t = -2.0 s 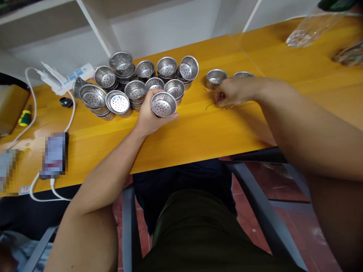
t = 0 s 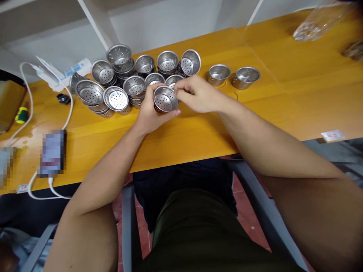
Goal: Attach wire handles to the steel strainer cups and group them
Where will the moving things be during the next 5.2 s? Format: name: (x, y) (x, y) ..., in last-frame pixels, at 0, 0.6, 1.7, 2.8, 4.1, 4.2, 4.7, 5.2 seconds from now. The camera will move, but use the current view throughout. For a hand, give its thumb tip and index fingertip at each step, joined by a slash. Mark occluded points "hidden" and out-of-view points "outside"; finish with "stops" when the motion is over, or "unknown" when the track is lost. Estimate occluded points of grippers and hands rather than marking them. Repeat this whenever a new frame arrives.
perforated steel strainer cup: (165, 100) (165, 99) (163, 100) (162, 97) (187, 54) (177, 72) (173, 81) (174, 82)
thin curved wire handle: (174, 92) (173, 93) (170, 103) (167, 98) hidden hidden hidden hidden
left hand: (177, 118)/(164, 87) (175, 116)/(165, 86) (174, 117)/(165, 87) (172, 115)/(160, 83) (173, 108)/(165, 88) stops
right hand: (166, 97)/(185, 99) (164, 95)/(183, 98) (168, 114)/(173, 107) (169, 110)/(166, 105) (185, 65)/(192, 67) (175, 85)/(185, 79) (170, 97)/(180, 89) (171, 99)/(176, 87)

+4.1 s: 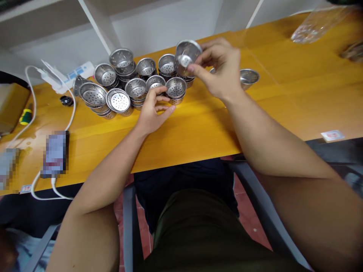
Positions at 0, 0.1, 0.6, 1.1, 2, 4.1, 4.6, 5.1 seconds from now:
perforated steel strainer cup: (188, 57) (178, 75) (173, 82) (174, 84) (174, 79) stops
perforated steel strainer cup: (219, 76) (219, 76) (219, 76) (219, 76) hidden (167, 103) stops
thin curved wire handle: hidden hidden hidden hidden hidden (217, 84) (209, 84) (186, 48)
left hand: (174, 109)/(166, 90) (173, 109)/(164, 88) (173, 110)/(165, 89) (173, 110)/(164, 89) (172, 107)/(168, 95) (180, 118)/(167, 90) stops
right hand: (186, 68)/(193, 69) (176, 87)/(185, 81) (171, 99)/(181, 91) (172, 101)/(177, 89) (180, 73)/(185, 69) (219, 93)/(223, 94) (214, 92)/(218, 89) (181, 56)/(192, 59)

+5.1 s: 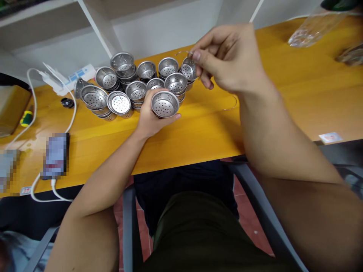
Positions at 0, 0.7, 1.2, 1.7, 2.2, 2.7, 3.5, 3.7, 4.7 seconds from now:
perforated steel strainer cup: (165, 105) (164, 101) (164, 101) (164, 102) (165, 103) (163, 103) (161, 100) (160, 99) (211, 77)
thin curved wire handle: (185, 53) (175, 90) (173, 90) (172, 92) (171, 94) (170, 102) (171, 89) (171, 91) hidden
left hand: (180, 119)/(165, 92) (174, 117)/(161, 88) (175, 117)/(161, 88) (176, 118)/(161, 88) (176, 119)/(165, 91) (175, 119)/(164, 91) (173, 113)/(158, 86) (172, 112)/(157, 86) (175, 115)/(173, 105)
right hand: (181, 60)/(191, 63) (165, 95)/(169, 95) (166, 95)/(165, 92) (167, 95)/(164, 92) (163, 96)/(165, 98) (169, 113)/(172, 105) (166, 98)/(166, 88) (167, 101)/(165, 93) (202, 95)/(204, 79)

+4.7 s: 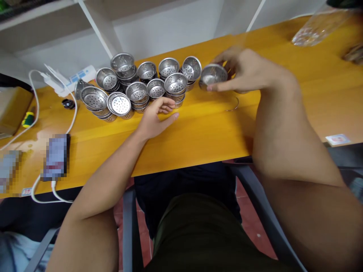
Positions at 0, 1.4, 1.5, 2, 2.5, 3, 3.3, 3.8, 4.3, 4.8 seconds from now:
perforated steel strainer cup: (213, 77) (195, 94) stops
perforated steel strainer cup: hidden (228, 76) (200, 106) (175, 110) (173, 107) (169, 107) (168, 104) (167, 104) (169, 105) (163, 107)
thin curved wire handle: (236, 106) (236, 106) (236, 106) (236, 106) (234, 107) (230, 92) (195, 67) (178, 99) (174, 97) (171, 107)
left hand: (176, 116)/(174, 106) (180, 125)/(181, 108) (187, 136)/(185, 104) (185, 125)/(175, 100) (183, 123)/(174, 97) (181, 122)/(174, 93) (179, 117)/(170, 92) (176, 118)/(167, 90) (179, 124)/(167, 93) (173, 112)/(169, 100)
right hand: (204, 96)/(206, 79) (214, 94)/(214, 72) (193, 123)/(187, 87) (238, 100)/(231, 97) (239, 110)/(242, 112) (233, 100)/(235, 98) (193, 77)/(199, 73) (163, 98)/(170, 97) (166, 98)/(170, 99) (169, 112)/(173, 106)

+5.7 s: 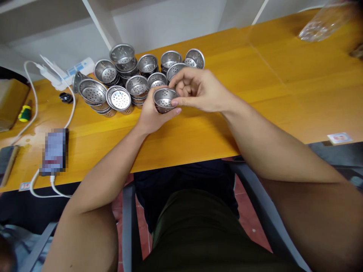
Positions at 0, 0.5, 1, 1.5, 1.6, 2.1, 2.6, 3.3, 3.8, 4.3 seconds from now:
perforated steel strainer cup: (165, 100) (163, 97) (189, 58) (204, 80) (202, 83) (202, 80) (200, 75) stops
left hand: (178, 114)/(167, 88) (177, 112)/(163, 85) (178, 112)/(162, 80) (174, 109)/(166, 87) (174, 109)/(167, 88) (174, 109)/(168, 90) (178, 117)/(177, 103) (166, 106)/(164, 100) (166, 108)/(164, 101) (160, 134)/(156, 119)
right hand: (169, 110)/(172, 93) (165, 114)/(163, 106) (177, 83)/(184, 31) (199, 92)/(201, 79) (195, 97)/(196, 81) (197, 96)/(198, 73) (188, 74)/(195, 58) (172, 107)/(165, 96) (172, 103)/(166, 93) (172, 104)/(170, 102)

